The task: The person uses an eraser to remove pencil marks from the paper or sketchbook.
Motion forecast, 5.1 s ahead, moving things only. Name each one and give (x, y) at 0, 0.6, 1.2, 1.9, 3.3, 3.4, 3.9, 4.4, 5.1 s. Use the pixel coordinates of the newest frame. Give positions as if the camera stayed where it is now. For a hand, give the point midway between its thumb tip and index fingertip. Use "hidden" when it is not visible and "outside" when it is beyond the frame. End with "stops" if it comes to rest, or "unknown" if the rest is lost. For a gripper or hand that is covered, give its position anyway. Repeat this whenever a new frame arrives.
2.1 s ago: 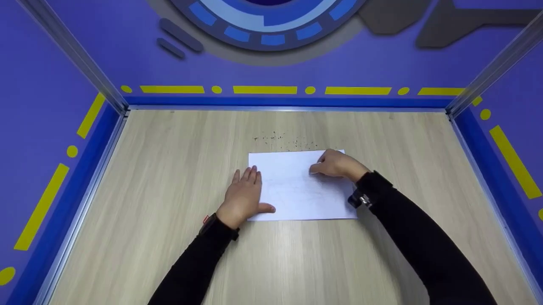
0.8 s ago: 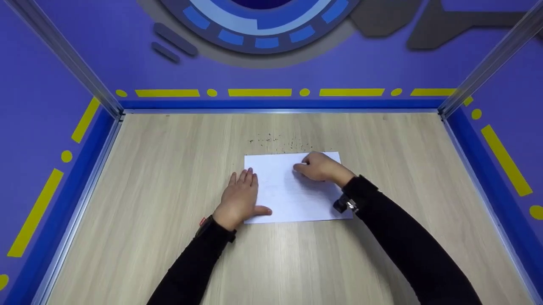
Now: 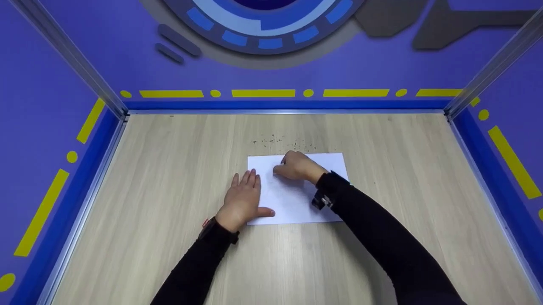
small white eraser: (277, 175) (299, 173) (309, 176) (287, 184) (323, 186) (326, 185) (337, 186) (336, 182) (297, 179)
right hand: (282, 177) (306, 176) (318, 178) (297, 185) (332, 186) (337, 186) (347, 187) (344, 186) (307, 182)

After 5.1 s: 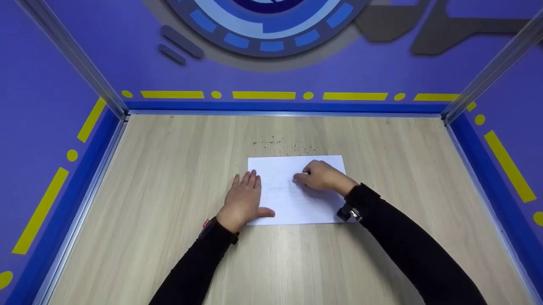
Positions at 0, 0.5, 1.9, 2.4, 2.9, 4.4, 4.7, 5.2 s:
small white eraser: (296, 180) (299, 184) (325, 182) (293, 183) (267, 178) (335, 196) (332, 194) (290, 194)
right hand: (306, 183) (308, 183) (333, 185) (300, 186) (275, 181) (344, 199) (341, 194) (298, 197)

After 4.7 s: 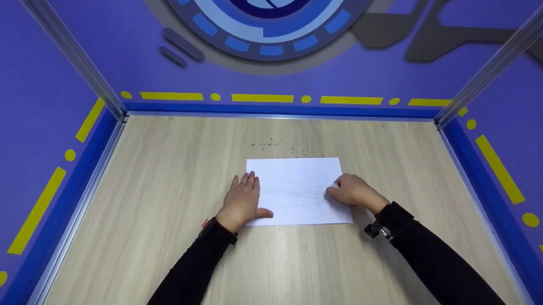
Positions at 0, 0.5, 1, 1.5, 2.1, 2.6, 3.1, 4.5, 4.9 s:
small white eraser: (329, 195) (288, 195) (269, 192) (298, 193) (339, 196) (335, 197) (298, 191) (325, 191) (336, 192)
right hand: (338, 195) (296, 198) (275, 196) (305, 195) (346, 199) (343, 199) (307, 195) (333, 194) (343, 195)

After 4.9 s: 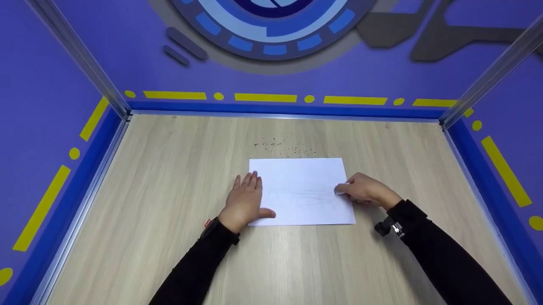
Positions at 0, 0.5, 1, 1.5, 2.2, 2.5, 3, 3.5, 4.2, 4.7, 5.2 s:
small white eraser: (339, 192) (340, 188) (305, 187) (299, 186) (325, 186) (333, 187) (346, 189) (338, 187) (272, 191) (276, 195) (302, 197)
right hand: (346, 195) (346, 193) (313, 191) (306, 188) (333, 189) (341, 191) (351, 194) (344, 193) (280, 195) (283, 198) (311, 197)

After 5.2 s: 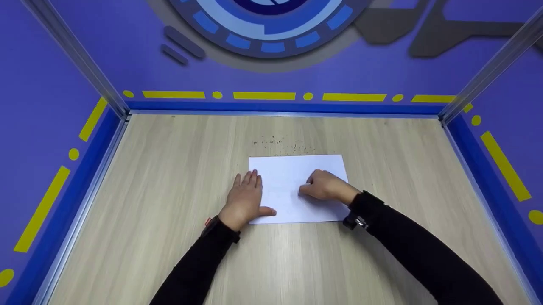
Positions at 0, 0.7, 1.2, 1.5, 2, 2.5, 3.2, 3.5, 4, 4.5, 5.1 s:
small white eraser: (302, 194) (340, 199) (325, 196) (296, 194) (275, 195) (308, 197) (339, 201) (337, 196) (304, 195) (268, 190) (280, 197)
right hand: (311, 194) (350, 201) (333, 200) (304, 198) (283, 198) (316, 198) (349, 204) (345, 202) (315, 196) (277, 194) (288, 199)

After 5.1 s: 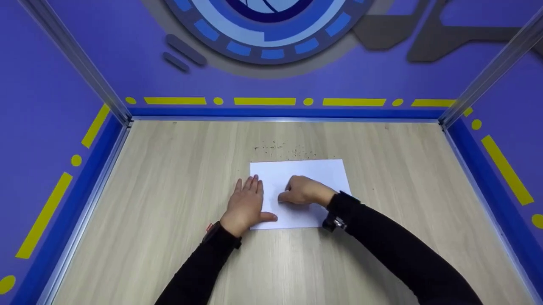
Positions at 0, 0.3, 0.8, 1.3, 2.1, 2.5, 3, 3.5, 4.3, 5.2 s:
small white eraser: (281, 202) (302, 202) (339, 206) (342, 203) (282, 191) (275, 193) (294, 194) (312, 195) (342, 196) (305, 202)
right hand: (289, 204) (311, 203) (349, 207) (352, 207) (290, 195) (282, 197) (303, 194) (322, 195) (351, 199) (313, 205)

